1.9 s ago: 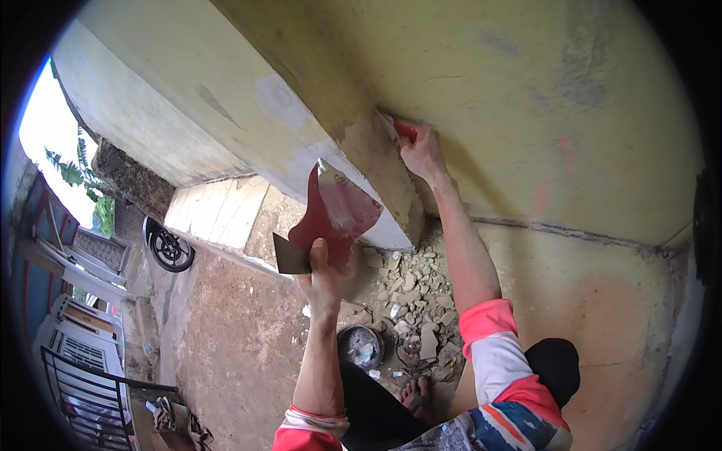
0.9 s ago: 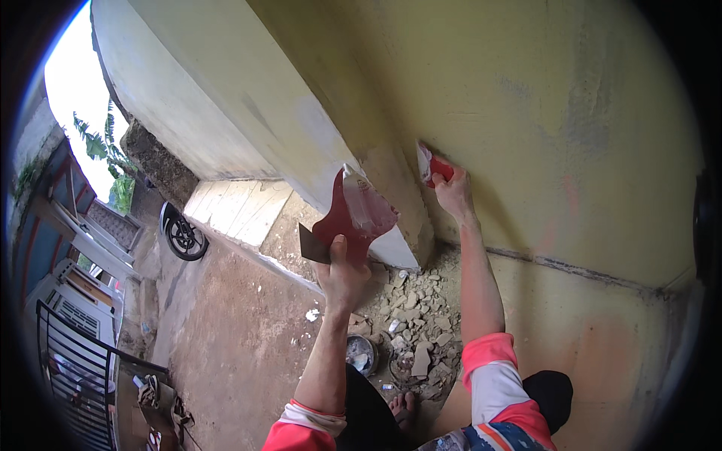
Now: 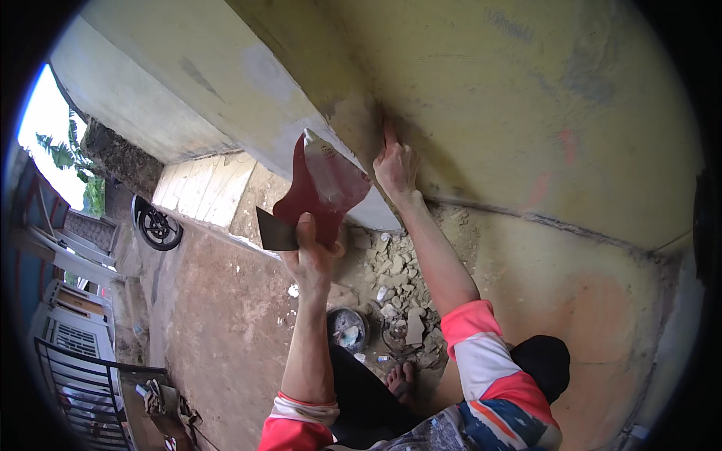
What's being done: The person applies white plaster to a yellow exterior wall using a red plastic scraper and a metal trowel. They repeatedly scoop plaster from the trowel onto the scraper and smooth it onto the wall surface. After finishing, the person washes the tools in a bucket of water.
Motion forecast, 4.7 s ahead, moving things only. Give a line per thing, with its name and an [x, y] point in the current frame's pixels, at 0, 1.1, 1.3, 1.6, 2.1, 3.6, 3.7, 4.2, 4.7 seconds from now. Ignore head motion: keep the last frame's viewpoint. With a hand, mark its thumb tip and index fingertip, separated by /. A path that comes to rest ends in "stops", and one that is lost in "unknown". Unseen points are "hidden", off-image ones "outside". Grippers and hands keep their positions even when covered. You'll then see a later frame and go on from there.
red plastic scraper: [323, 186] [341, 182] [367, 191] [378, 196] [381, 198] [356, 196] [351, 197] [364, 191] [347, 203]
red plastic scraper: [388, 133] [425, 188] [473, 209] [430, 186] [438, 180] [414, 186] [410, 178] [441, 211] [430, 206]
metal putty knife with wooden handle: [282, 232] [296, 223] [323, 214] [344, 208] [346, 209] [311, 238] [307, 241] [320, 227] [307, 230]
left hand: [303, 213]/[309, 205] [322, 207]/[323, 195] [347, 206]/[352, 201] [360, 210]/[363, 202] [360, 217]/[364, 200] [333, 220]/[337, 215] [329, 225]/[335, 220] [342, 217]/[344, 197] [328, 227]/[329, 211]
right hand: [387, 143]/[385, 114] [433, 198]/[424, 177] [472, 212]/[472, 195] [441, 198]/[433, 175] [451, 194]/[439, 175] [417, 190]/[411, 174] [410, 182]/[407, 164] [445, 212]/[447, 197] [436, 204]/[439, 192]

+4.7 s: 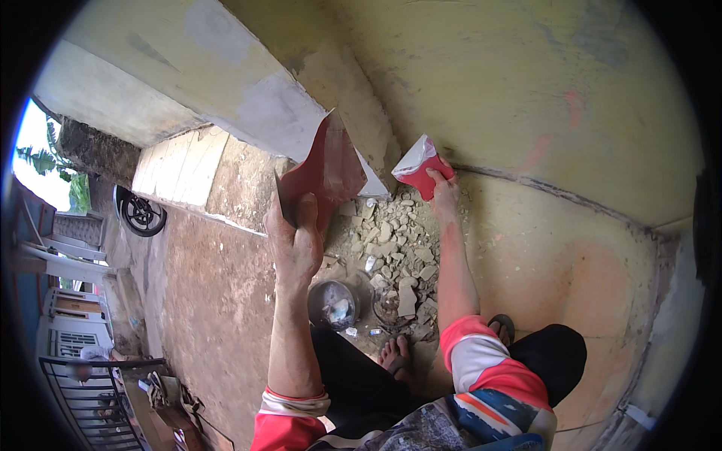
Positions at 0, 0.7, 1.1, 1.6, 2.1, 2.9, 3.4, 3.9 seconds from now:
red plastic scraper: [327, 169] [355, 195] [349, 196] [335, 182] [348, 186] [347, 189] [332, 189] [320, 176]
red plastic scraper: [422, 168] [407, 201] [404, 187] [454, 167] [455, 178] [419, 225] [431, 175] [444, 176]
metal putty knife with wooden handle: [283, 203] [299, 193] [289, 197] [262, 196] [277, 197] [268, 205] [254, 206] [263, 226]
left hand: [306, 198]/[307, 180] [328, 189]/[345, 184] [322, 199]/[332, 195] [303, 190]/[312, 181] [313, 191]/[325, 190] [306, 197]/[325, 189] [292, 200]/[314, 189] [299, 197]/[303, 182]
right hand: [428, 166]/[432, 153] [440, 255]/[405, 212] [423, 208]/[404, 197] [468, 180]/[461, 164] [445, 210]/[443, 186] [408, 218]/[402, 188] [438, 192]/[436, 179] [463, 186]/[463, 165]

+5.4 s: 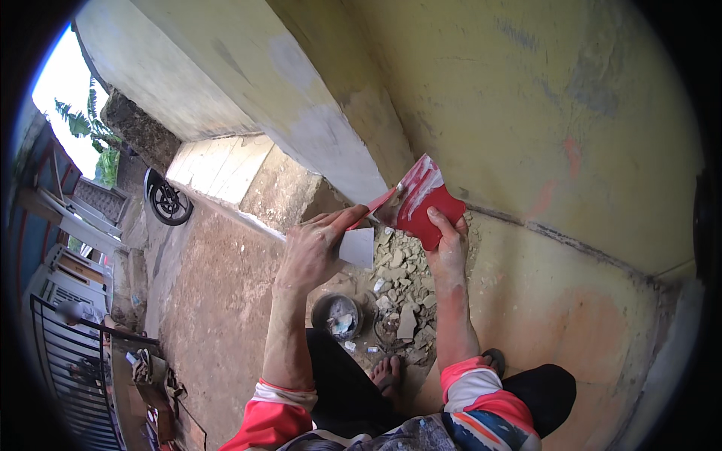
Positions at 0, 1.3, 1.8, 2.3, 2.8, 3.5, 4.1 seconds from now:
red plastic scraper: [372, 206] [342, 241] [328, 249] [328, 246] [336, 244] [328, 254] [356, 237]
red plastic scraper: [422, 205] [440, 213] [421, 206] [433, 203] [436, 212] [430, 208] [418, 166]
metal putty knife with wooden handle: [354, 247] [308, 252] [298, 264] [299, 261] [305, 259] [299, 274] [333, 264]
left hand: [355, 242]/[363, 208] [328, 246]/[327, 236] [320, 254]/[313, 245] [319, 253]/[317, 241] [330, 249]/[323, 240] [310, 267]/[316, 248] [329, 261]/[342, 239]
right hand: [432, 210]/[435, 196] [435, 212]/[440, 209] [420, 208]/[430, 195] [429, 206]/[432, 200] [431, 215]/[434, 216] [421, 210]/[427, 208] [417, 170]/[423, 167]

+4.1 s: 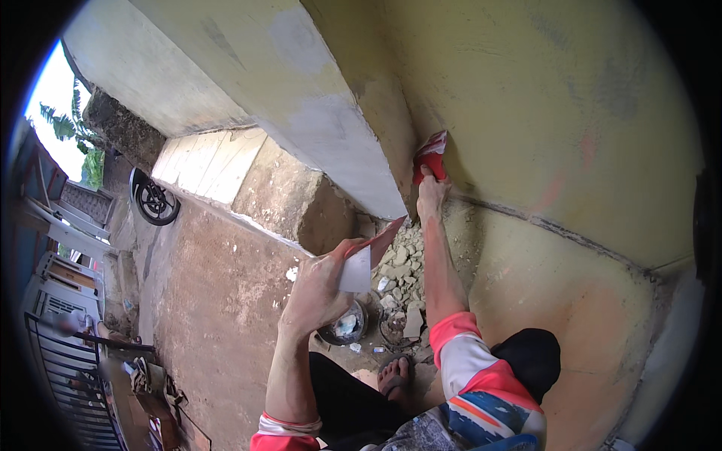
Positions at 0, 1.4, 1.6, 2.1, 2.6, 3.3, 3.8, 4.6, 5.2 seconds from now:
red plastic scraper: [379, 241] [411, 215] [381, 225] [295, 265] [150, 330] hidden hidden hidden hidden
red plastic scraper: [431, 159] [453, 198] [435, 217] [451, 190] [419, 141] hidden hidden hidden hidden
metal putty knife with wooden handle: [354, 272] [387, 229] [369, 245] [396, 218] [124, 334] hidden hidden hidden hidden
left hand: [350, 269]/[363, 244] [379, 243]/[383, 212] [358, 263]/[364, 230] [385, 243]/[384, 216] [126, 328]/[150, 327] unknown
right hand: [430, 163]/[435, 160] [454, 205]/[454, 195] [437, 209]/[438, 207] [449, 183]/[448, 181] [442, 113]/[414, 96] unknown

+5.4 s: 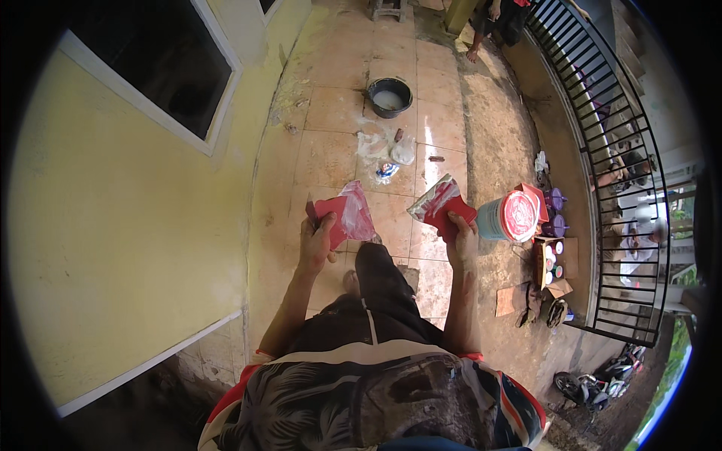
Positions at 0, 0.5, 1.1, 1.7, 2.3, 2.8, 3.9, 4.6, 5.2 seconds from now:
red plastic scraper: [345, 215] [334, 88] [356, 56] [381, 84] [390, 108] [383, 99] stops
red plastic scraper: [442, 209] [394, 80] [396, 73] [396, 95] [393, 115] [387, 107] [384, 100] [388, 102] [390, 104]
metal putty knife with wooden handle: [312, 215] [312, 87] [356, 81] [378, 79] [390, 106] [386, 97] [373, 103] [381, 102] [380, 101]
left hand: [330, 212]/[333, 216] [325, 86]/[326, 86] [353, 53]/[354, 56] [380, 82]/[379, 81] [384, 105]/[384, 106] stops
right hand: [452, 212]/[450, 211] [397, 83]/[395, 85] [396, 70]/[396, 74] [395, 94]/[396, 96] [386, 110]/[388, 113] [385, 108]/[385, 111] [381, 101]/[383, 104] [385, 102]/[388, 103] [390, 105]/[391, 106]

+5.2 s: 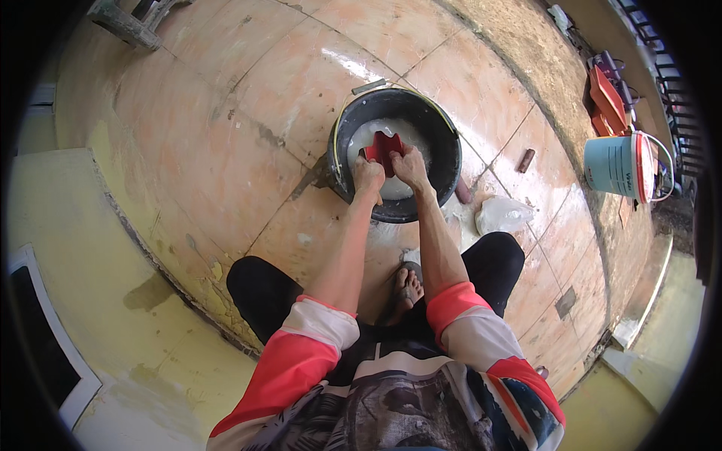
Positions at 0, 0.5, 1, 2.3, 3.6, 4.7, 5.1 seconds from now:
red plastic scraper: [389, 148] [388, 154] [402, 144] [380, 161] [426, 145] [393, 151] [394, 156]
metal putty knife with wooden handle: [364, 159] [365, 160] [366, 159] hidden [387, 157] [398, 183] [375, 166]
left hand: [372, 159]/[368, 156] [376, 160]/[377, 161] [372, 161]/[368, 162] [368, 154]/[372, 153] [384, 167]/[385, 146] [393, 177]/[392, 175] [391, 179]/[394, 176]
right hand: [395, 151]/[393, 147] [393, 161]/[390, 148] [395, 151]/[396, 142] [380, 167]/[377, 157] [429, 153]/[428, 145] [406, 161]/[402, 154] [400, 165]/[398, 158]

